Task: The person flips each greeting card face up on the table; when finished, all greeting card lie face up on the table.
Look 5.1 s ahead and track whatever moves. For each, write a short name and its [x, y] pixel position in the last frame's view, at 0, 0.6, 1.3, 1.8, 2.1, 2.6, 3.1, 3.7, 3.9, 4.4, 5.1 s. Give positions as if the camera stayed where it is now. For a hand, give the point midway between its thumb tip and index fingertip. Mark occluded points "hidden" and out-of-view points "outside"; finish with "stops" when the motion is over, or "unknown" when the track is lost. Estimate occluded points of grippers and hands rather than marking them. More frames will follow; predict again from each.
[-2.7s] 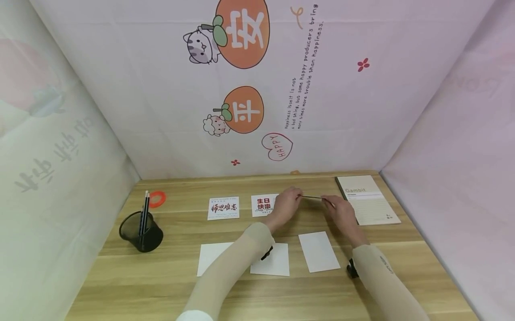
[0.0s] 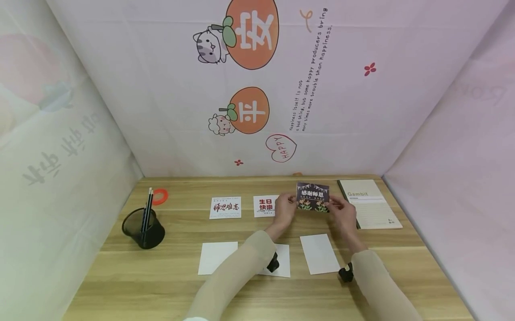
left hand: [303, 200] [308, 209] [312, 211] [312, 211] [311, 211] [313, 213] [317, 240] [316, 261] [317, 262] stops
right hand: [333, 199] [337, 202] [335, 204] [334, 204] [334, 205] [334, 205] [330, 214] [328, 224] [329, 227] [329, 233] unknown

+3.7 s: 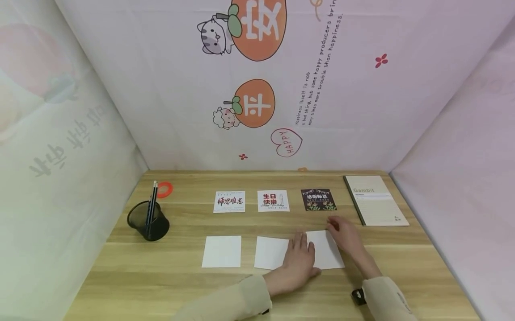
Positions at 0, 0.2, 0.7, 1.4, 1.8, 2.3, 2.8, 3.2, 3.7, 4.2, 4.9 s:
peach greeting card: [325, 250] [325, 249] [325, 250] [325, 250] [325, 249] [323, 247] [324, 243] [322, 239] [323, 234] [322, 227] [324, 227]
left hand: [320, 258] [321, 259] [322, 259] [324, 260] [324, 257] [320, 262] [320, 253] [317, 247] [314, 233] stops

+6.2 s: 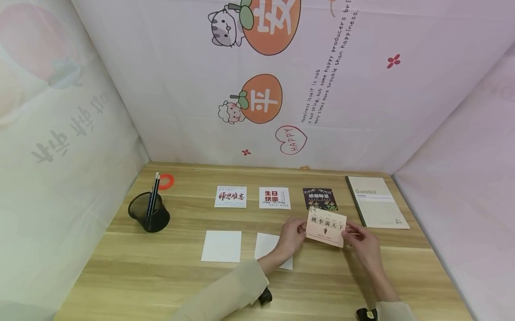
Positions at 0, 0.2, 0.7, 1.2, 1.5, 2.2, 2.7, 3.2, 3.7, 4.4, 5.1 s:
left hand: [312, 230] [313, 233] [319, 233] [323, 239] [324, 241] [323, 242] [298, 234] [280, 241] [271, 254] stops
right hand: [350, 227] [351, 227] [352, 228] [351, 228] [351, 229] [352, 229] [335, 227] [322, 231] [306, 238] [298, 244] [298, 241]

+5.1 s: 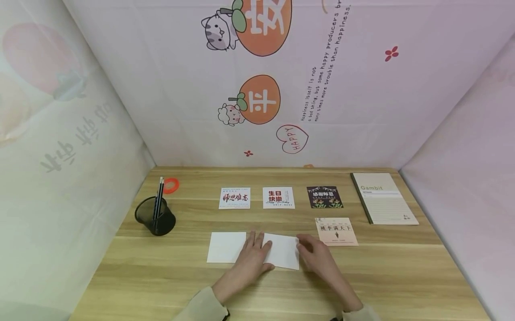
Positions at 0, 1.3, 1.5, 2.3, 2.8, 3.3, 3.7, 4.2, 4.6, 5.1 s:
white Happy Birthday script card: [280, 251] [282, 246] [282, 246] [282, 244] [280, 241] [280, 238] [280, 238] [281, 239] [279, 246] [276, 255]
left hand: [277, 256] [276, 253] [275, 252] [267, 244] [269, 241] [268, 240] [268, 238] [270, 241] [270, 231] [281, 233]

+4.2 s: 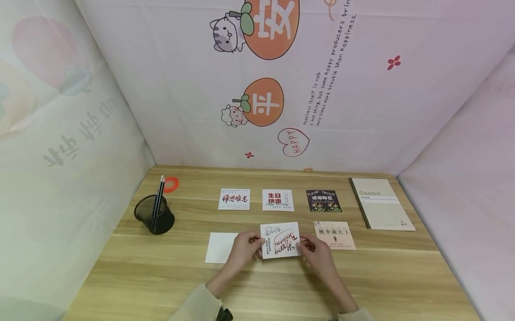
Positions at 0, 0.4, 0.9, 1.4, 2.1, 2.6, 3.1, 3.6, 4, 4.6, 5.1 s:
white Happy Birthday script card: [280, 241] [278, 248] [275, 257] [277, 257] [276, 234] [280, 234] [284, 229] stops
left hand: [269, 242] [269, 233] [280, 235] [279, 232] [267, 217] [265, 224] [272, 234] stops
right hand: [303, 241] [299, 241] [295, 245] [298, 242] [296, 246] [304, 239] [308, 223] [307, 220] [306, 220] stops

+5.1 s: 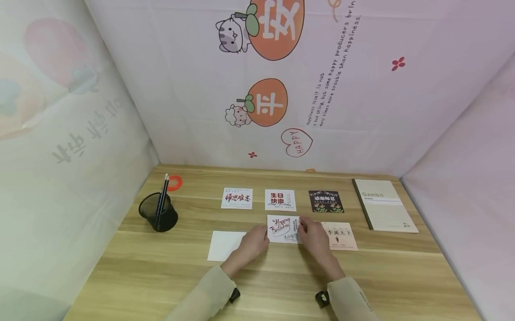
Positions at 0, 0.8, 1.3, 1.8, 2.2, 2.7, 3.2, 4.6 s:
left hand: [274, 234] [254, 234] [233, 239] [225, 248] [224, 252] stops
right hand: [305, 223] [293, 222] [264, 235] [252, 243] stops

